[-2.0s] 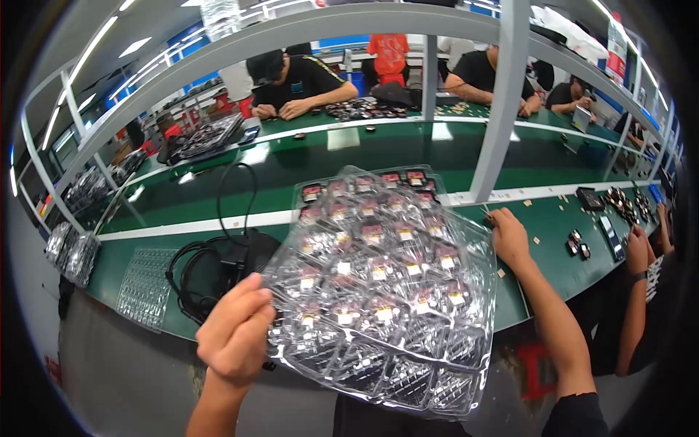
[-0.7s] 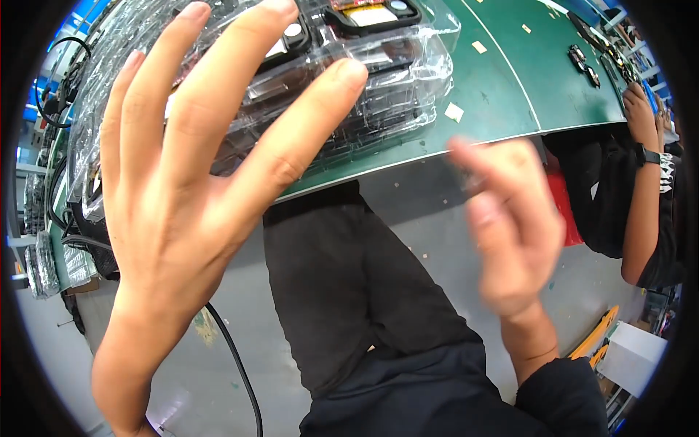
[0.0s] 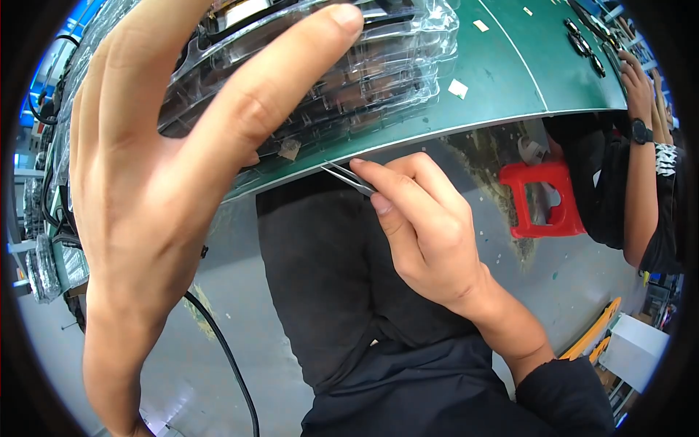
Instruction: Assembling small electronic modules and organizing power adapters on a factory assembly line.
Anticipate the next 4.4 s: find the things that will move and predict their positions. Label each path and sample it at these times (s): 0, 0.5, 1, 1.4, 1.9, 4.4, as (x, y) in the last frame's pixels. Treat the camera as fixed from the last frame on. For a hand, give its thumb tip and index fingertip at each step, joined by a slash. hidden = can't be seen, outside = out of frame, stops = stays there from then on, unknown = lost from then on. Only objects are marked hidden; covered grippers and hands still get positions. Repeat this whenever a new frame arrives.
metal tweezers: (355, 181) (354, 162) (344, 163) (337, 184) (340, 181) (353, 141)
right hand: (379, 195)/(360, 165) (377, 183)/(370, 147) (369, 182)/(355, 150) (362, 200)/(344, 169) (361, 199)/(346, 168) (398, 162)/(370, 126)

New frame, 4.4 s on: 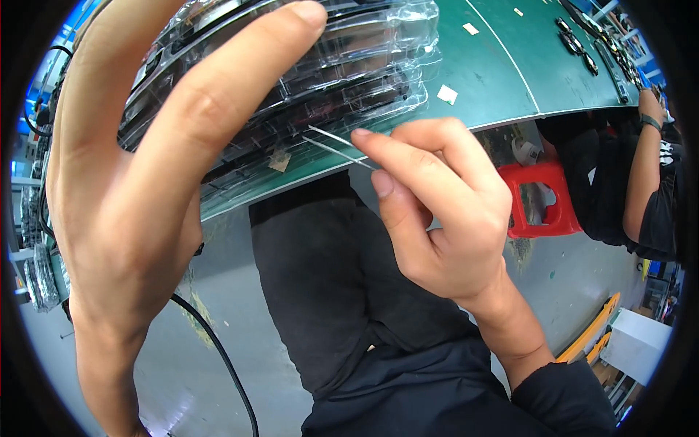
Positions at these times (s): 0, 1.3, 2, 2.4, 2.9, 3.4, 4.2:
clear empty plastic tray: (208, 22) (253, 12) (254, 7) (249, 4) outside outside outside
metal tweezers: (344, 150) (350, 114) (364, 105) (351, 145) (367, 114) (367, 98) (410, 51)
left hand: (131, 109)/(252, 46) (167, 158)/(265, 55) (154, 139)/(255, 51) (157, 120)/(245, 47) (148, 109)/(230, 47) (164, 113)/(239, 44) (174, 95)/(233, 17)
right hand: (390, 169)/(360, 135) (376, 143)/(367, 97) (385, 133)/(378, 89) (387, 169)/(369, 131) (392, 143)/(383, 102) (394, 130)/(384, 83) (458, 105)/(444, 40)

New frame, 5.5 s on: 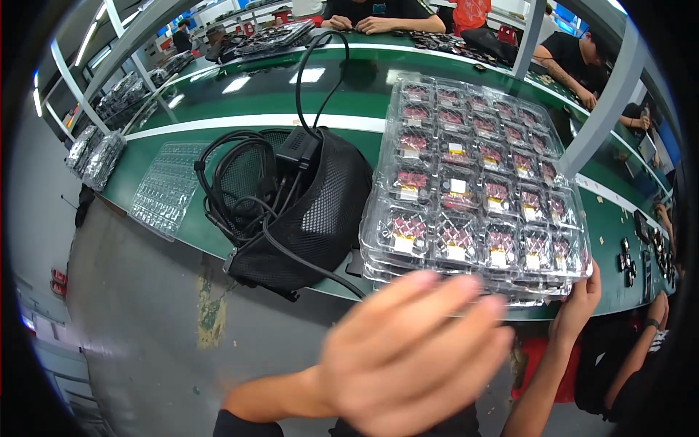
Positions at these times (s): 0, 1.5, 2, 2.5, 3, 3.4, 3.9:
clear empty plastic tray: (481, 175) (539, 173) (543, 173) (518, 179) (512, 177) (517, 174) (507, 179)
black mesh bag with cables: (295, 213) (316, 202) (311, 203) (303, 199) (306, 204) (312, 203) (294, 196)
silver-gray power bank: hidden (309, 201) (309, 201) (309, 201) (324, 189) (332, 191) (298, 190)
left hand: (470, 358)/(491, 329) (355, 274)/(357, 264) (344, 275)/(341, 262) (322, 282)/(324, 258) (349, 252)/(353, 217) (361, 251)/(368, 220) (282, 249)/(289, 225)
right hand: (583, 262)/(583, 250) (598, 276)/(602, 267) (595, 278)/(599, 268) (584, 279)/(590, 268) (582, 276)/(584, 264) (582, 271)/(584, 263) (575, 273)/(576, 261)

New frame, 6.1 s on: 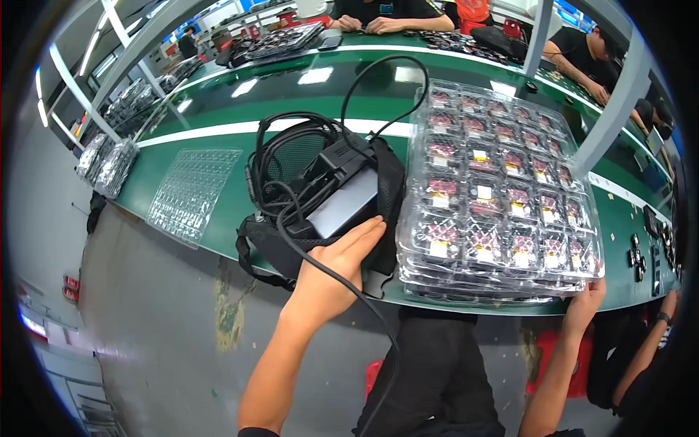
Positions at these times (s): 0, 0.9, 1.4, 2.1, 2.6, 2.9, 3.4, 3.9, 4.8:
clear empty plastic tray: (502, 180) (502, 183) (532, 185) (519, 189) (527, 205) (524, 201) (508, 201) (499, 187) (490, 180)
silver-gray power bank: (344, 204) (344, 204) (344, 204) (344, 204) (344, 204) (344, 204) (337, 209) (329, 206) (329, 216)
left hand: (353, 256)/(379, 227) (365, 258)/(375, 217) (373, 280)/(387, 234) (372, 280)/(374, 238) (362, 283)/(357, 245) (371, 294)/(367, 248) (350, 267)/(351, 234) (314, 220)/(328, 198) (316, 241)/(319, 215)
right hand: (580, 272)/(581, 258) (579, 276)/(585, 261) (585, 282)/(594, 267) (626, 288)/(623, 261) (625, 288)/(621, 265) (625, 295)/(618, 261) (617, 284)/(616, 265) (583, 279)/(589, 270) (571, 282)/(574, 274)

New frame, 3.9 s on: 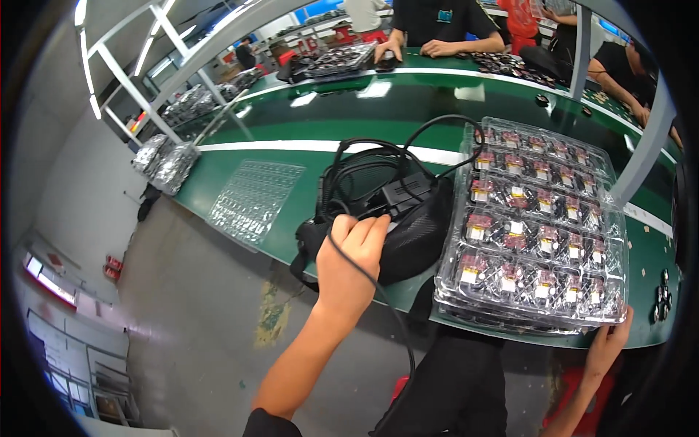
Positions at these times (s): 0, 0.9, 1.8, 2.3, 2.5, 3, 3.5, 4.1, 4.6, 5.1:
black mesh bag with cables: (377, 224) (372, 222) (386, 221) (383, 229) (384, 228) (385, 235) (386, 241) (383, 242) (374, 243) (371, 254)
silver-gray power bank: (384, 227) (383, 235) (396, 229) (386, 235) (384, 238) (377, 238) (378, 240) (375, 243) (365, 246) (357, 239)
left hand: (370, 237)/(384, 219) (369, 256)/(375, 233) (379, 255)/(394, 220) (372, 253)/(390, 220) (371, 252)/(388, 219) (369, 247)/(378, 216) (357, 247)/(370, 219) (343, 246)/(362, 220) (326, 245)/(349, 220) (332, 223)/(344, 206)
right hand: (611, 315)/(618, 305) (599, 317)/(603, 308) (530, 414)/(539, 408) (408, 327)/(400, 282) (392, 302)/(389, 256) (391, 301)/(387, 270) (405, 298)/(402, 266) (403, 297)/(407, 265) (404, 298)/(408, 266) (403, 299)/(393, 268)

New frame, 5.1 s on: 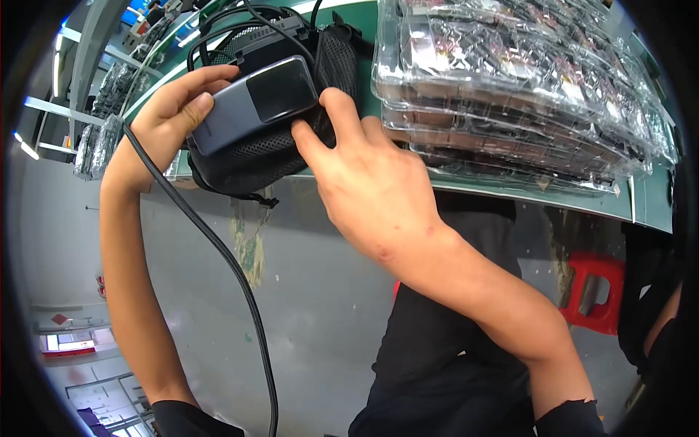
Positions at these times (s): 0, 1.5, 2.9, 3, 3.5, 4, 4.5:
black mesh bag with cables: (273, 115) (272, 106) (250, 97) stops
left hand: (211, 94)/(231, 74) (222, 119)/(251, 84) (422, 297)/(434, 286) (457, 316)/(475, 301) (486, 328)/(501, 317) (499, 329)/(517, 316) (513, 331)/(531, 317)
right hand: (342, 169)/(312, 126) (332, 173)/(319, 141) (639, 265)/(659, 233) (653, 197)/(663, 176) (637, 179)/(640, 176) unknown

